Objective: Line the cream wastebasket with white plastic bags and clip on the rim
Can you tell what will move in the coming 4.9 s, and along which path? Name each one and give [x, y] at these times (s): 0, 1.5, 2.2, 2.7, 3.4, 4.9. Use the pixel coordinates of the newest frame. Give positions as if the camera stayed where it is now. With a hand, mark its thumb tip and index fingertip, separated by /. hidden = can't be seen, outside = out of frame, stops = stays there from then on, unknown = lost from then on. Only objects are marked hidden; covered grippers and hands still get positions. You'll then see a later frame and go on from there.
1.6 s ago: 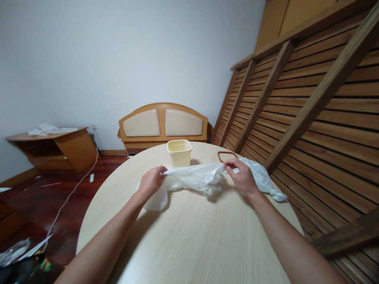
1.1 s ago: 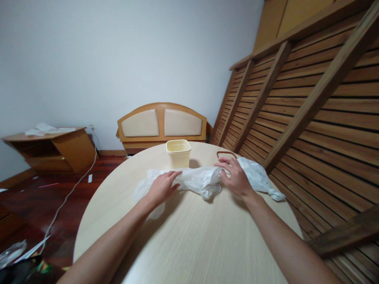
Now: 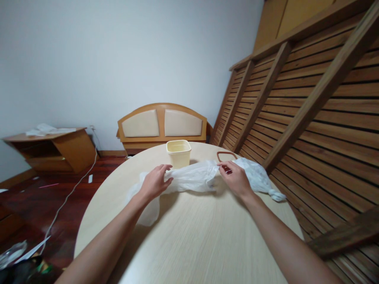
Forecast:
white plastic bag: [188, 178] [194, 187] [197, 187] [197, 189] [201, 192] [205, 183]
left hand: [171, 178]/[172, 168] [184, 212]/[188, 185] [171, 194]/[178, 184] [173, 195]/[178, 182] [174, 196]/[177, 194] [176, 191]/[182, 176]
right hand: [221, 167]/[217, 166] [209, 180]/[208, 167] [204, 204]/[203, 180] [201, 197]/[196, 179] [209, 196]/[206, 197] [209, 189]/[202, 180]

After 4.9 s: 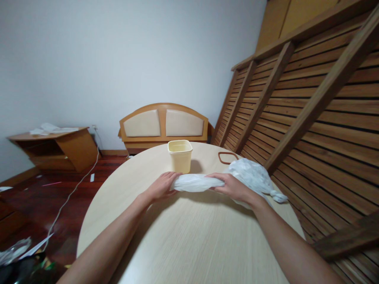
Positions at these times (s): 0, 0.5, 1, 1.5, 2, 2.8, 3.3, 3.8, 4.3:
white plastic bag: [206, 183] [218, 152] [218, 141] [217, 145] [229, 183] [224, 187] [214, 187] [224, 181] [228, 181]
cream wastebasket: [180, 156] [179, 154] [185, 161] [197, 167] [203, 177] [196, 178] [189, 177] [193, 175] [196, 180]
left hand: [177, 191]/[184, 176] [173, 153]/[172, 149] [180, 158]/[178, 160] [189, 169]/[189, 168] [197, 175]/[197, 167] [191, 163]/[197, 164] [187, 160]/[191, 162] [191, 167]/[192, 160] [205, 182]/[211, 172]
right hand: [210, 189]/[203, 180] [220, 153]/[216, 149] [216, 141]/[215, 138] [213, 148]/[210, 145] [201, 164]/[199, 145] [209, 156]/[205, 146] [214, 171]/[212, 167] [216, 156]/[214, 151] [215, 151]/[214, 147]

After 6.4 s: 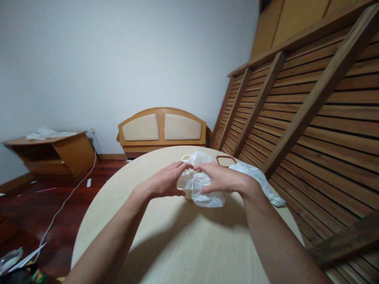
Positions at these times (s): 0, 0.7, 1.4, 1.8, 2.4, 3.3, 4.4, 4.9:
left hand: [184, 194]/[194, 171] [180, 162]/[181, 164] [179, 160]/[180, 160] [178, 159]/[178, 158] [180, 158]/[178, 158] [178, 171]/[173, 170] [169, 175]/[167, 175] [178, 164]/[180, 164]
right hand: [202, 191]/[191, 171] [213, 167]/[206, 161] [214, 153]/[211, 154] [213, 154]/[211, 154] [209, 157]/[208, 159] [212, 154]/[211, 157] [215, 157]/[215, 154] [211, 161]/[212, 158]

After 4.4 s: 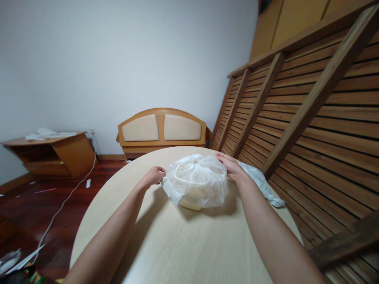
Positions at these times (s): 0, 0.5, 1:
left hand: [169, 175]/[167, 176] [177, 164]/[179, 165] [181, 179]/[182, 175]
right hand: [214, 158]/[214, 155] [210, 162]/[211, 158] [209, 163]/[208, 162]

